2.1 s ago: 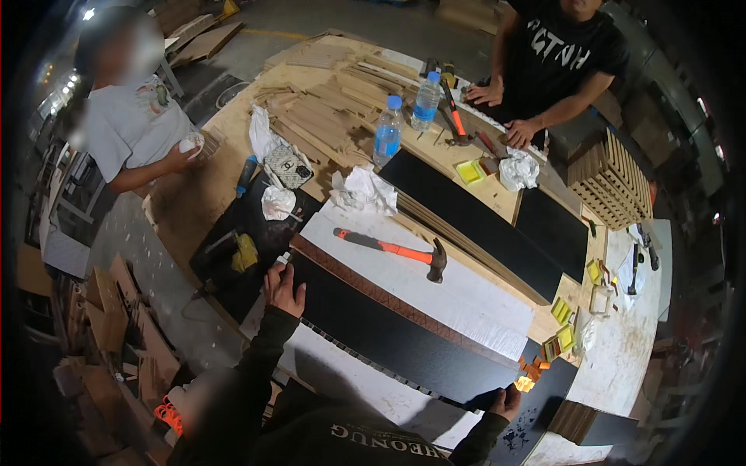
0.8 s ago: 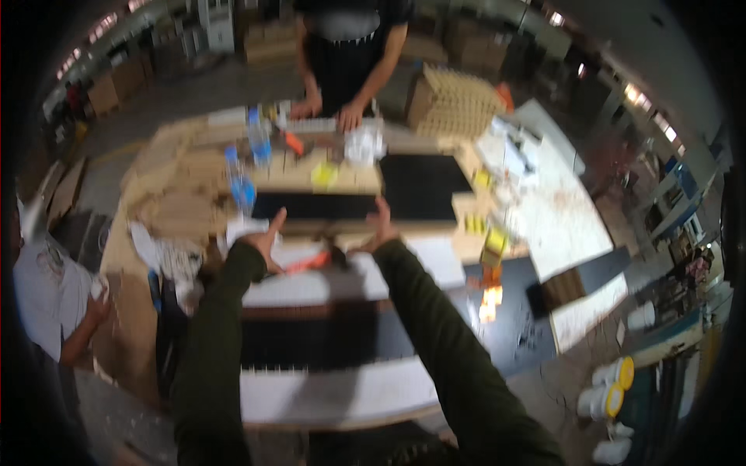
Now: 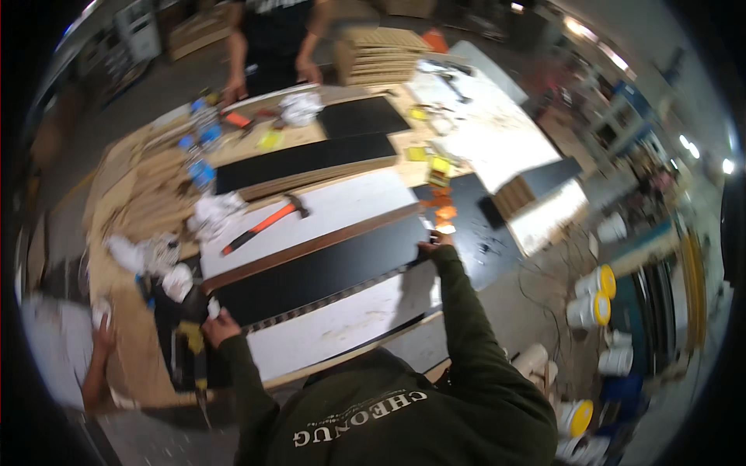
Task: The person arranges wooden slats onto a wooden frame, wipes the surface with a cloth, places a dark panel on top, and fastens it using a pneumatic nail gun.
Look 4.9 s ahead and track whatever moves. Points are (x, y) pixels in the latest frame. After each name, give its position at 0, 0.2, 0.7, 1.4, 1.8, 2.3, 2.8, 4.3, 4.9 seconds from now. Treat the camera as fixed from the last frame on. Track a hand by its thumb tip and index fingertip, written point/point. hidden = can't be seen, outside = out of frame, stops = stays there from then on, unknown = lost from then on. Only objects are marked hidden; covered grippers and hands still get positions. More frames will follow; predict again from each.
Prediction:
long black panel: (324, 274) (334, 271) (323, 277) (322, 275) (334, 284) (338, 266) (343, 276) (331, 276) (330, 272)
left hand: (222, 309)/(213, 317) (234, 308)/(224, 316) (233, 310)/(214, 310) (224, 302)/(211, 305) (230, 300)/(220, 305) (263, 280)/(245, 267) (285, 284)/(263, 273) (292, 279)/(267, 268) (278, 282)/(254, 273)
right hand: (416, 245)/(426, 233) (438, 241)/(442, 229) (433, 241)/(436, 228) (430, 244)/(430, 232) (441, 240)/(443, 243) (419, 239)/(411, 223) (425, 260)/(419, 250) (414, 260)/(402, 246) (417, 254)/(403, 245)

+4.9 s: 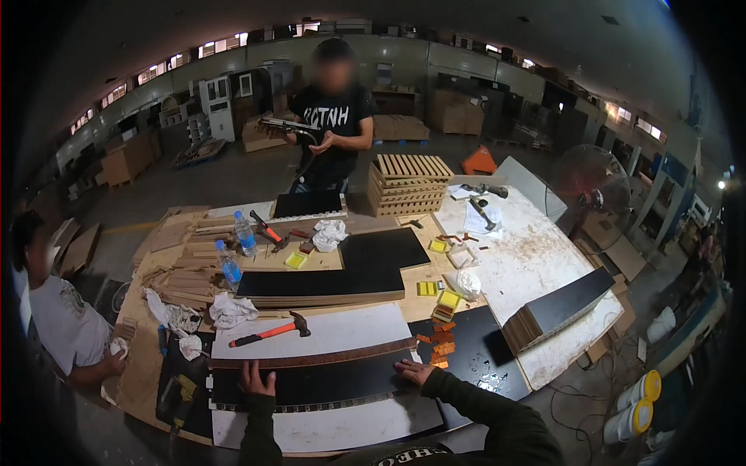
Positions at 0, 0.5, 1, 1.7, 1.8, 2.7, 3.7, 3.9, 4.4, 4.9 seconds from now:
long black panel: (321, 382) (322, 380) (314, 387) (312, 383) (310, 384) (285, 386) (280, 386) stops
left hand: (272, 377)/(255, 363) (218, 384)/(204, 380) (208, 387)/(196, 380) (220, 406)/(197, 403) (222, 404)/(199, 402) (229, 402)/(205, 400) (233, 402)/(208, 401) stops
right hand: (413, 383)/(399, 373) (415, 387)/(416, 366) (420, 391)/(404, 368) (404, 393)/(390, 368) (403, 390)/(391, 364) (386, 392)/(368, 369) (361, 392)/(341, 375) (353, 395)/(333, 377) (340, 395)/(321, 379) (326, 395)/(307, 377)

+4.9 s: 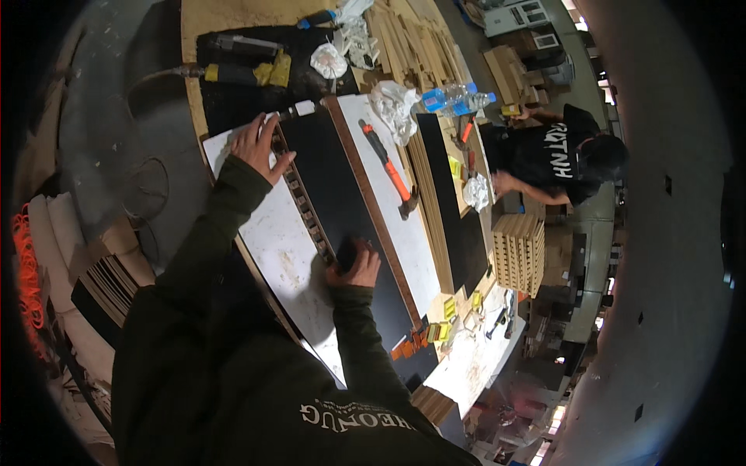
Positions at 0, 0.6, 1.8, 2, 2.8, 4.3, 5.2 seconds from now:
long black panel: (340, 204) (339, 198) (347, 212) (345, 204) (344, 199) (359, 226) (347, 245)
left hand: (287, 152)/(274, 115) (288, 152)/(273, 115) (280, 149)/(267, 117) (270, 150)/(260, 118) (266, 138)/(268, 125) (264, 136)/(271, 124) (268, 79)/(256, 77)
right hand: (341, 264)/(359, 238) (329, 241)/(345, 211) (311, 210)/(340, 179) (304, 201)/(330, 168) (299, 193)/(328, 160) (276, 152)/(327, 146) (365, 327)/(363, 334)

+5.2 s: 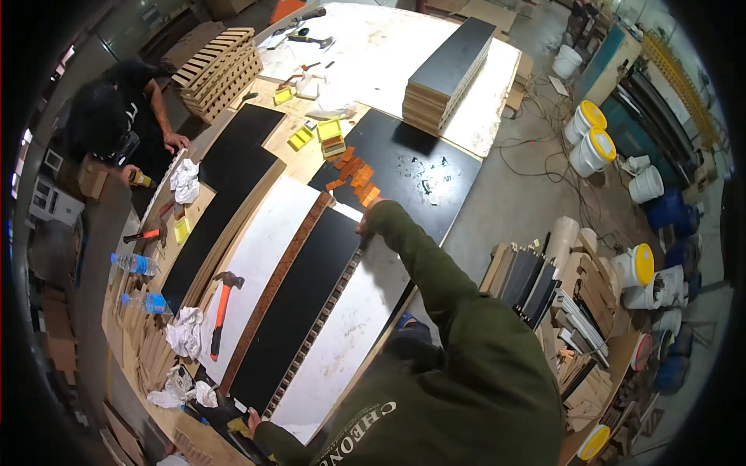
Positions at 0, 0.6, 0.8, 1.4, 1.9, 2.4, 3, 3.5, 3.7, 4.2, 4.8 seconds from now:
yellow and black pneumatic nail gun: (239, 429) (239, 429) (239, 429) (239, 429) (246, 431) (239, 440) (217, 416) (223, 414) (225, 415) (225, 408) (223, 399)
long black panel: (295, 305) (302, 314) (303, 317) (311, 313) stops
left hand: (247, 408)/(252, 412) (262, 414)/(268, 416) (265, 410)/(266, 411) (264, 406)/(261, 410) (268, 424)/(244, 426) (254, 443)/(238, 437) (230, 422)/(229, 417) (233, 421)/(228, 413) (234, 421)/(227, 416) (235, 417)/(226, 409) (232, 409)/(226, 401)
right hand: (360, 232)/(370, 225) (339, 223)/(344, 214) (341, 222)/(345, 217) (291, 295)/(279, 277) unknown

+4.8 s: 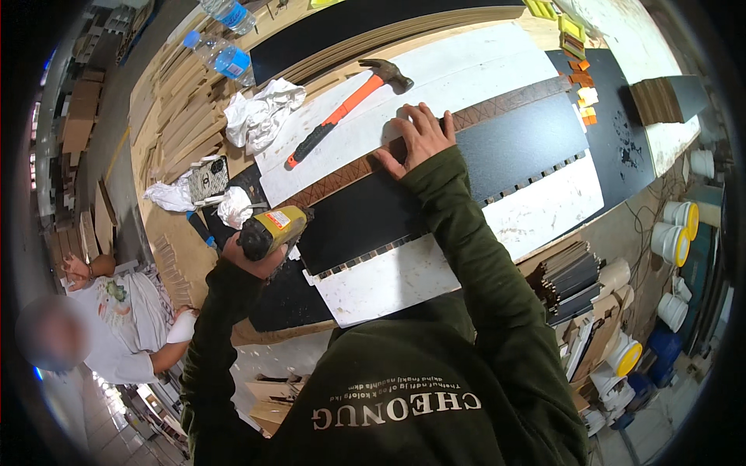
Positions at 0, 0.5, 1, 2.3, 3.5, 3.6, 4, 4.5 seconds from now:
yellow and black pneumatic nail gun: (273, 231) (277, 228) (290, 218) (306, 222) (337, 205) (336, 205) (337, 208) (348, 203)
left hand: (279, 250)/(272, 233) (284, 246)/(276, 218) (298, 235)/(290, 218) (323, 230)/(311, 229) (351, 212)/(341, 224) (352, 213)/(342, 225) (353, 215)/(341, 226) (365, 214)/(348, 218)
right hand: (384, 152)/(401, 122) (382, 152)/(398, 123) (383, 150)/(399, 119) (562, 121)/(557, 108) stops

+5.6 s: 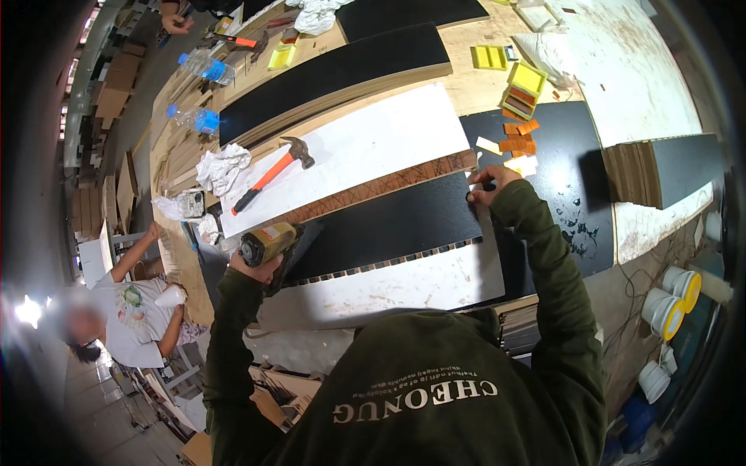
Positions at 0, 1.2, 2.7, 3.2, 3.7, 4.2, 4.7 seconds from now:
yellow and black pneumatic nail gun: (269, 246) (289, 236) (325, 334) hidden hidden hidden (319, 319)
left hand: (280, 258)/(271, 255) (302, 251)/(293, 240) (347, 315)/(343, 289) (337, 313)/(331, 287) (341, 325)/(331, 300) (369, 319)/(353, 296) (339, 328)/(313, 307)

